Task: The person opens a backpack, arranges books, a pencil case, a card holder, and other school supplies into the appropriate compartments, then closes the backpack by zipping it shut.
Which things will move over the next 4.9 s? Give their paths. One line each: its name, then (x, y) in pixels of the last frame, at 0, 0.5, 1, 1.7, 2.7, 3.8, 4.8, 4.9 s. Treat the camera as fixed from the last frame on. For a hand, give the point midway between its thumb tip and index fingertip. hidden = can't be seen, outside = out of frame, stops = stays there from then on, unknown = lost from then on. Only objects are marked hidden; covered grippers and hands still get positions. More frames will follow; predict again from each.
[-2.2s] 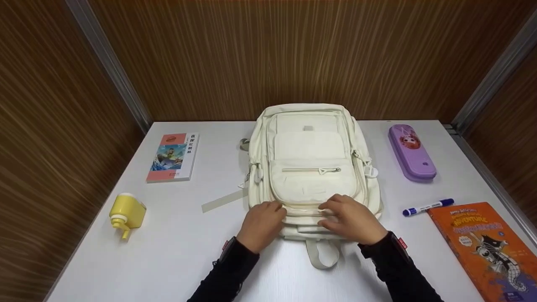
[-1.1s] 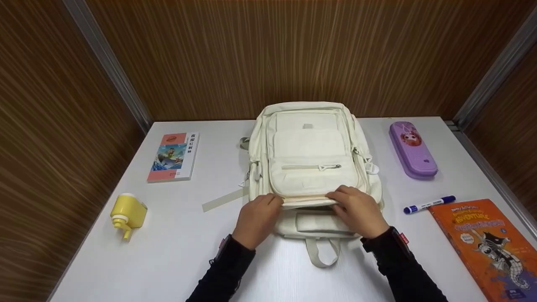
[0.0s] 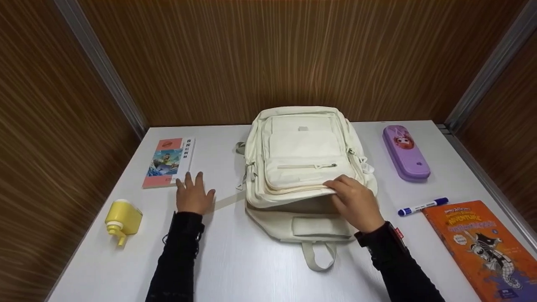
pink and white paperback book: (169, 162) (169, 162) (168, 161) (176, 170) (179, 168) (177, 171) (209, 165) (211, 168)
left hand: (212, 180) (196, 176) (196, 181) (204, 188) (181, 182) (173, 182) (195, 178) (195, 179)
right hand: (333, 187) (333, 188) (332, 190) (332, 191) (332, 191) (331, 190) (330, 173) (330, 170)

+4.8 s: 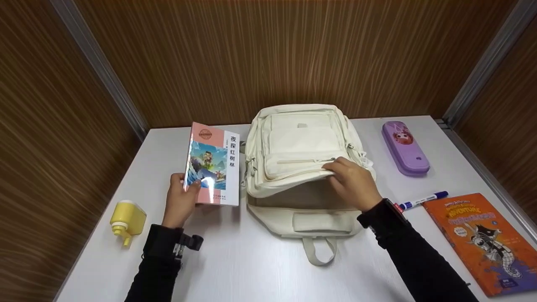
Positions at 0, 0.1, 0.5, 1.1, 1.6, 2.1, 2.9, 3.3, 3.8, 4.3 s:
pink and white paperback book: (212, 164) (214, 167) (211, 185) (212, 219) (264, 224) (293, 201) (297, 185) (300, 180) (304, 177) hidden
left hand: (197, 177) (198, 179) (193, 192) (193, 221) (244, 222) (275, 207) (285, 182) (284, 170) (291, 166) unknown
right hand: (331, 170) (332, 167) (331, 154) (332, 150) (331, 151) (331, 152) (330, 156) stops

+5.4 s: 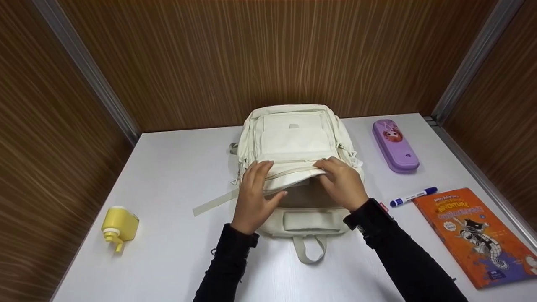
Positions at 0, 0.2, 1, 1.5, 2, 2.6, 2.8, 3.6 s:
right hand: (322, 169) (322, 172) (341, 185) (409, 188) (452, 197) (474, 214) (475, 214) unknown

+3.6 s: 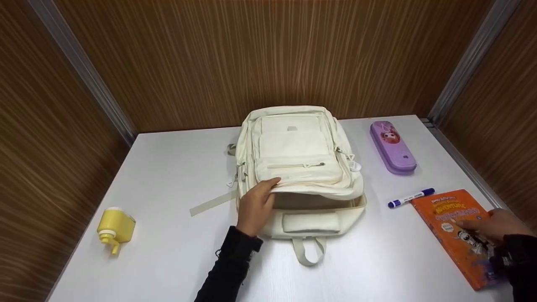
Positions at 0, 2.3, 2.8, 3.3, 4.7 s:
orange hardcover book: hidden hidden (414, 215) (403, 232) (311, 203)
left hand: (280, 183) (282, 185) (283, 181) (280, 171) (279, 163)

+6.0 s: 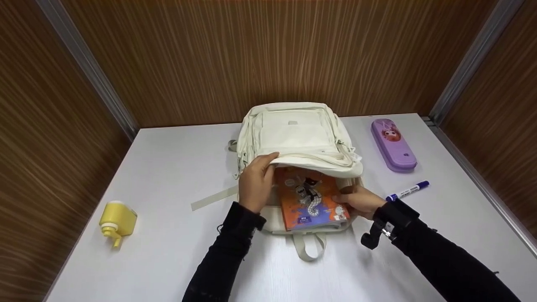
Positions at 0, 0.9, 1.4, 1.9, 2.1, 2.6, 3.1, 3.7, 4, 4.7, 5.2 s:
cream backpack: (296, 153) (296, 150) (296, 150) (296, 150) (296, 151) (296, 162) (296, 165) (297, 165) (298, 165) (296, 165) (292, 164)
orange hardcover book: (310, 193) (300, 176) (298, 173) (297, 173) (295, 173) hidden hidden hidden hidden hidden hidden
left hand: (280, 156) (281, 151) (280, 153) (280, 153) (280, 152) (283, 173) (285, 202) (248, 181) (246, 188) (253, 205) (267, 212)
right hand: (335, 196) (317, 163) (321, 163) (318, 164) (323, 171) (356, 194) (321, 198) (288, 214) (292, 214) (312, 214) (325, 209)

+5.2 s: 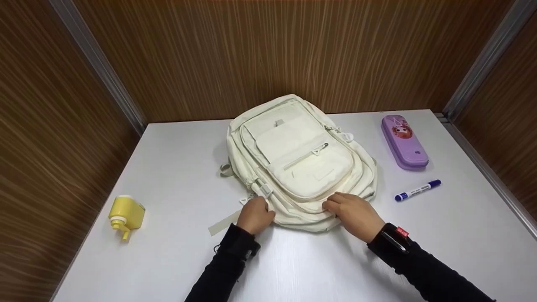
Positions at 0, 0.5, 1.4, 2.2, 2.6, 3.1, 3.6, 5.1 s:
cream backpack: (300, 162) (300, 161) (296, 160) (285, 160) stops
left hand: (274, 211) (253, 177) (253, 185) (271, 199) stops
right hand: (334, 208) (311, 223) (322, 218) (340, 201) (343, 199) (291, 222) (283, 217) (301, 219)

